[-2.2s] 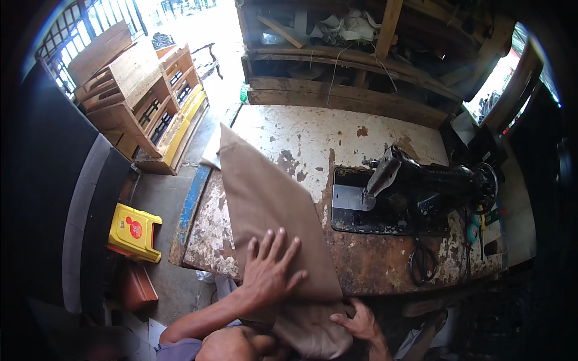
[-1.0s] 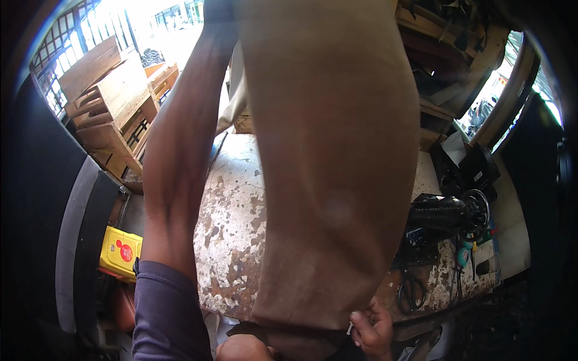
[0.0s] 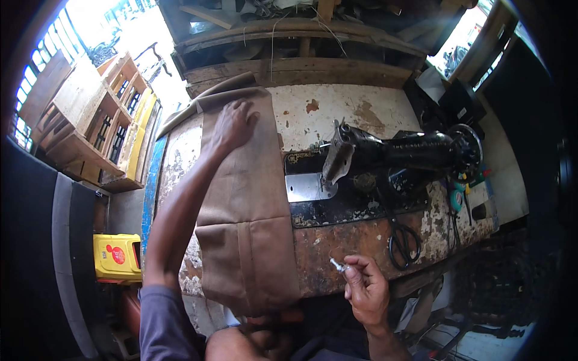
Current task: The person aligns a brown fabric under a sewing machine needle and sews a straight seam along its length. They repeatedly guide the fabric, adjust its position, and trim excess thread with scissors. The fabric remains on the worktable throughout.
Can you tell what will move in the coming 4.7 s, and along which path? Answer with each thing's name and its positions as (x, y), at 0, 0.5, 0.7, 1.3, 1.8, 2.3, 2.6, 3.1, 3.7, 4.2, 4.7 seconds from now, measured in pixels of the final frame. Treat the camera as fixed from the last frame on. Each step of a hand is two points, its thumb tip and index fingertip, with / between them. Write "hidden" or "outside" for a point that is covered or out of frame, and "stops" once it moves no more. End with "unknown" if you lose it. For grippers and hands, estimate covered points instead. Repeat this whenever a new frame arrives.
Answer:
brown fabric panel: (246, 194) (229, 194) (229, 194) (230, 199) (232, 197) (233, 196) (236, 197) (271, 190) (264, 189) (266, 189) (272, 187)
narrow brown piping strip with white cord: (343, 269) (302, 248) (295, 262) (284, 274) (283, 273) (284, 271) (286, 262) (324, 236) (320, 240) (320, 241) (325, 228)
left hand: (259, 116)/(253, 104) (299, 245)/(298, 245) (282, 224)/(282, 228) (260, 270)/(260, 253) (268, 276)/(277, 257) (273, 273)/(276, 252) (275, 260)/(278, 238) (315, 205)/(317, 186) (304, 215)/(308, 198) (299, 228)/(312, 214) (308, 222)/(317, 198)
right hand: (346, 269)/(344, 260) (303, 255)/(305, 240) (298, 279)/(296, 272) (283, 288)/(279, 288) (282, 291)/(279, 290) (282, 304)/(279, 303) (282, 304)/(280, 305) (323, 257)/(319, 262) (320, 269)/(320, 277) (318, 270)/(319, 277) (325, 255)/(322, 264)

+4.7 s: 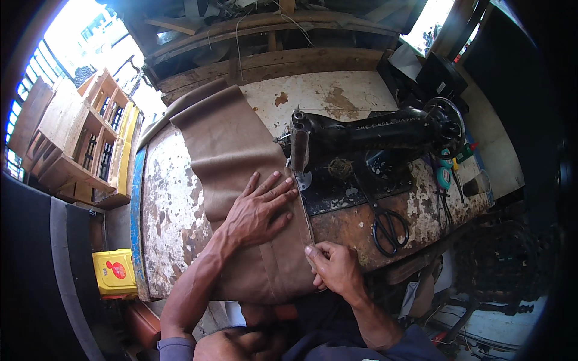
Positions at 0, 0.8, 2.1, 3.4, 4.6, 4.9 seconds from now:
narrow brown piping strip with white cord: (305, 221) (309, 230) (314, 231) (316, 233) stops
left hand: (288, 216)/(295, 191) (288, 207)/(303, 185) (292, 209)/(303, 188) (293, 207)/(305, 187) stops
right hand: (307, 248)/(308, 258) (320, 131)/(308, 135) (379, 153)/(377, 161) (399, 124)/(396, 126) (463, 109)/(457, 117) (468, 143)/(466, 138)

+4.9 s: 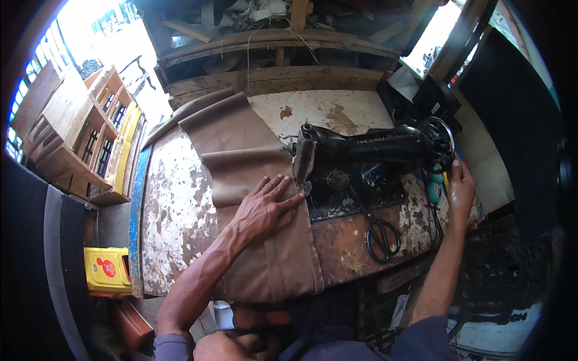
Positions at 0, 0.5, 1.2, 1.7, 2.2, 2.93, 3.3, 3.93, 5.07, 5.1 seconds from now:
brown fabric panel: (253, 188) (255, 195) (256, 200) (257, 201) (259, 203) (263, 198) (260, 200) (258, 197) (256, 193) (256, 191)
narrow brown piping strip with white cord: (312, 244) (307, 241) (297, 250) (303, 260) (313, 267) (304, 244) (302, 245) (304, 240) (308, 227) (308, 224)
left hand: (290, 212)/(302, 194) (294, 257)/(296, 227) (288, 263)/(294, 243) (287, 266)/(294, 244) (297, 285)/(316, 270) (289, 265)/(304, 242) (294, 254)/(298, 229) (305, 266)/(302, 231) (314, 268)/(308, 233) (314, 267)/(308, 231)
right hand: (458, 159)/(456, 155) (306, 275)/(314, 271) (296, 296)/(287, 298) (306, 319)/(307, 316) (323, 351)/(318, 347) (309, 283)/(303, 271) (310, 292)/(303, 281) (320, 293)/(312, 283) (307, 152)/(290, 143) (309, 153)/(292, 144)

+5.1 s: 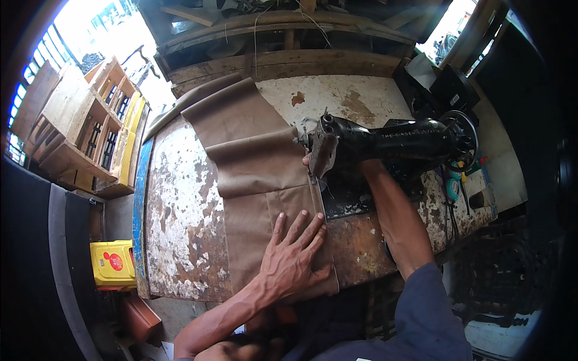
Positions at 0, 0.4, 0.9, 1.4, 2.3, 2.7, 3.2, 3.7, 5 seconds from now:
brown fabric panel: (266, 185) (266, 182) (265, 180) (265, 173) (264, 173) (267, 169) (267, 185) (271, 189) (274, 198)
narrow brown piping strip with white cord: (322, 221) (323, 220) (322, 216) (320, 209) (324, 205) (324, 201) (330, 235) (310, 235) (320, 257)
right hand: (324, 144)/(305, 134) (308, 157)/(309, 128) (305, 154)/(305, 130) (307, 156)/(304, 134) (297, 127)/(302, 121) (322, 127)/(324, 105) (326, 279)/(329, 278) (297, 304)/(302, 308) (327, 327)/(322, 329)

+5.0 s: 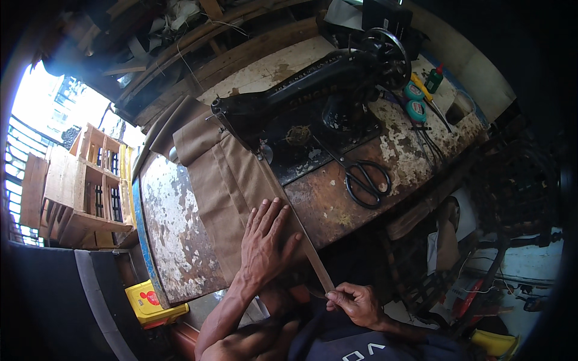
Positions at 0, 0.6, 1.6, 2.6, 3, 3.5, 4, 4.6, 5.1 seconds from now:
brown fabric panel: (233, 185) (233, 184) (230, 184) (231, 177) (230, 176) (230, 174) (231, 170) (230, 162) (229, 161)
narrow brown piping strip with white cord: (296, 226) (295, 225) (294, 218) (285, 186) (284, 182) (283, 180) (280, 171) (275, 158) (273, 152)
left hand: (296, 235)/(285, 206) (296, 237)/(284, 206) (301, 242)/(290, 210) (312, 244)/(301, 213) (312, 243)/(301, 211) (309, 239)/(298, 206) (299, 221)/(289, 190) (288, 200)/(279, 169) (282, 187)/(277, 160)
right hand: (329, 294)/(327, 298) (315, 270)/(310, 270) (323, 273)/(318, 274) (253, 113)/(246, 121) (255, 113)/(245, 112) (267, 99)/(249, 107) (237, 119)/(243, 115) (235, 107)/(238, 100) (232, 100)/(238, 97)

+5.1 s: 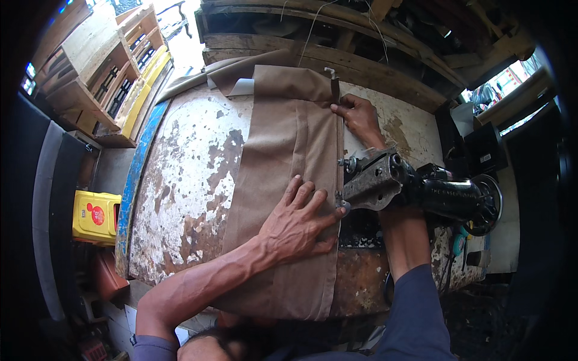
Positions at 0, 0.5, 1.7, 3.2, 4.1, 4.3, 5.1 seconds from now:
brown fabric panel: (287, 167) (287, 174) (287, 204) (293, 208) (293, 210) (289, 210) (285, 189)
narrow brown piping strip with white cord: (339, 194) (336, 220) (311, 245) (317, 253) (319, 254) (320, 242) (333, 214)
left hand: (331, 238)/(343, 211) (328, 232)/(342, 207) (297, 268)/(306, 244) (302, 279)/(308, 252) (312, 288)/(322, 257) (314, 292)/(322, 258) (323, 299)/(331, 262)
right hand: (330, 107)/(336, 107) (347, 215)/(358, 206) (271, 323)/(271, 316) (306, 339)/(306, 340) (300, 338)/(300, 336) (300, 330)/(300, 331) (335, 149)/(338, 140)

